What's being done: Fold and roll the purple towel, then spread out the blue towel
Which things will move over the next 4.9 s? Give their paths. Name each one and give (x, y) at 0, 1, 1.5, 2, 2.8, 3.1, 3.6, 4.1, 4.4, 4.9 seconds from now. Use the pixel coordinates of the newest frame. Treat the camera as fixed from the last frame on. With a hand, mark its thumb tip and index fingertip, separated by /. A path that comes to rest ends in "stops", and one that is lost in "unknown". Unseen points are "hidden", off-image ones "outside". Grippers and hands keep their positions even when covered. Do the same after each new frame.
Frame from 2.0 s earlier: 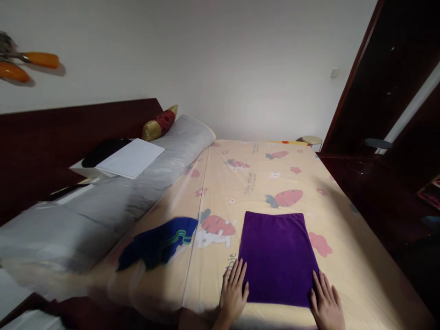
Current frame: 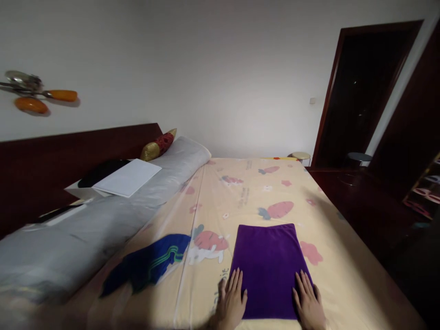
left hand: (243, 288)/(244, 270) (225, 293)/(223, 285) (227, 318)/(220, 317) (230, 298)/(228, 292) (255, 273)/(258, 258) (262, 246)/(264, 234) (252, 239)/(251, 229) (244, 240)/(240, 230) (261, 268)/(264, 253) unknown
right hand: (291, 290)/(295, 273) (316, 303)/(317, 309) unknown

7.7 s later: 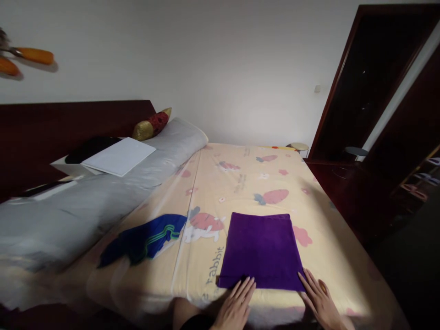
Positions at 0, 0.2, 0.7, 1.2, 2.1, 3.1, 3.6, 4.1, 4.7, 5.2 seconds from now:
left hand: (243, 307)/(256, 286) (246, 308)/(254, 285) (218, 299)/(234, 286) (216, 287)/(226, 283) (249, 278)/(258, 267) (227, 280)/(232, 263) (237, 286)/(248, 273) (231, 273)/(239, 264) (239, 279)/(248, 270) (229, 278)/(238, 264)
right hand: (303, 297)/(300, 275) (293, 294)/(291, 273) (309, 305)/(299, 289) (309, 291)/(305, 287) (271, 278)/(265, 272) (302, 289)/(297, 275) (296, 294)/(285, 273) (299, 278)/(292, 271) (295, 282)/(286, 273) (296, 282)/(291, 273)

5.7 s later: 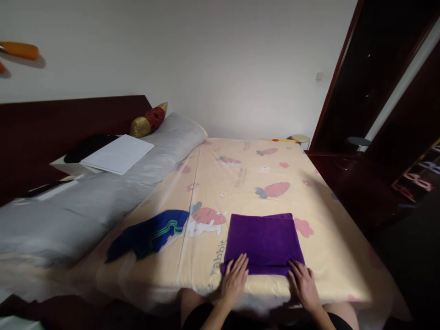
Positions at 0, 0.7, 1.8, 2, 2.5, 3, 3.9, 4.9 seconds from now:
left hand: (246, 273)/(251, 258) (237, 263)/(236, 249) (239, 274)/(244, 264) (237, 275)/(244, 264) (227, 263)/(232, 252) (241, 264)/(244, 251) (228, 255)/(230, 246) (227, 270)/(236, 259)
right hand: (289, 275)/(287, 262) (296, 267)/(297, 254) (300, 284)/(293, 269) (299, 279)/(292, 266) (297, 261)/(291, 252) (285, 265)/(282, 253) (291, 260)/(286, 253) (299, 272)/(290, 259)

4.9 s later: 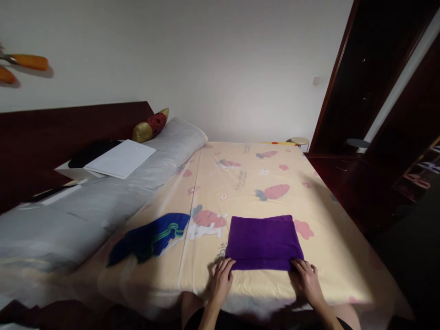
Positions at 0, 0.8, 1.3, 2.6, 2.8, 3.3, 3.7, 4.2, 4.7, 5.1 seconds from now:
left hand: (228, 272)/(236, 261) (251, 270)/(260, 257) (254, 268)/(260, 254) (260, 264)/(263, 251) (256, 262)/(258, 249) (232, 266)/(235, 255) (230, 274)/(236, 259) (251, 256)/(258, 245) (247, 254)/(250, 243) (242, 251)/(242, 240)
right hand: (299, 274)/(291, 261) (272, 271)/(264, 261) (272, 271)/(267, 259) (271, 266)/(267, 254) (273, 263)/(271, 251) (298, 269)/(293, 257) (298, 275)/(291, 263) (268, 257)/(264, 247) (279, 254)/(277, 244) (286, 252)/(286, 241)

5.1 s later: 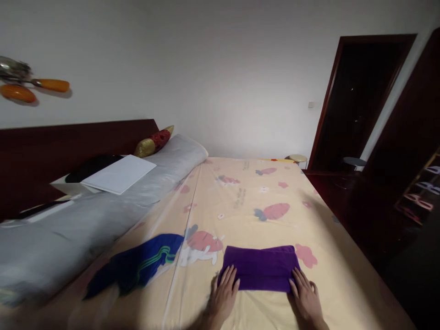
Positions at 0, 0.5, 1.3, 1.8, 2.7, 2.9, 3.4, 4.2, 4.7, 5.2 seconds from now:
purple towel: (261, 269) (261, 267) (261, 282) (262, 283) (261, 285) (261, 283) stops
left hand: (240, 281)/(240, 267) (224, 289)/(229, 273) (221, 297)/(227, 281) (245, 302)/(249, 283) (240, 286)/(237, 269) (250, 285)/(249, 268) (256, 286)/(256, 268) (255, 281)/(257, 263) (227, 297)/(231, 284) (226, 300)/(234, 281)
right hand: (289, 282)/(288, 269) (298, 291)/(295, 276) (307, 302)/(296, 289) (279, 296)/(277, 282) (279, 286)/(280, 273) (271, 283)/(274, 270) (263, 282)/(266, 269) (266, 280)/(266, 266) (297, 295)/(293, 282) (293, 296)/(289, 291)

